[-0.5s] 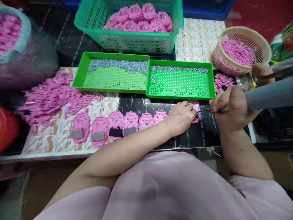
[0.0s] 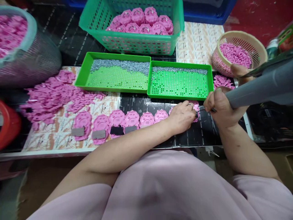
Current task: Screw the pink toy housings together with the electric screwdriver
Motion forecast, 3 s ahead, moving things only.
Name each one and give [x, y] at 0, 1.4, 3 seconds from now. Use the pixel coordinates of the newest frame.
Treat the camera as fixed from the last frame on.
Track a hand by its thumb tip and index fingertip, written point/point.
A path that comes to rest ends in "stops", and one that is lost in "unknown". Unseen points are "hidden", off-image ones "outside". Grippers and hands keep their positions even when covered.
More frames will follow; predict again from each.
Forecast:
left hand: [194, 117]/[191, 115] [194, 111]/[192, 110] [193, 119]/[191, 119]

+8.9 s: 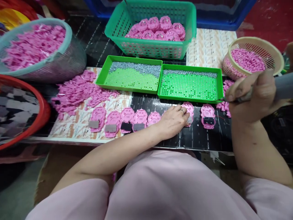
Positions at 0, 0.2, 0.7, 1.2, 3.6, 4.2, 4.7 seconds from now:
grey electric screwdriver: [268, 90] [252, 70] [236, 67] [238, 101] [228, 112] [250, 89] hidden
right hand: [267, 69]/[247, 87] [230, 59]/[238, 61] [210, 64]/[224, 57] [237, 89]/[225, 111] [208, 107]/[205, 120] [224, 84]/[222, 88] unknown

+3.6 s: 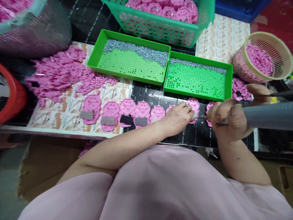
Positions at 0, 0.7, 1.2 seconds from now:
grey electric screwdriver: [259, 116] outside hidden
left hand: [191, 117]/[190, 115] [189, 116]/[189, 115] [194, 123]/[193, 114]
right hand: [236, 108]/[224, 121] [259, 85]/[254, 88] unknown

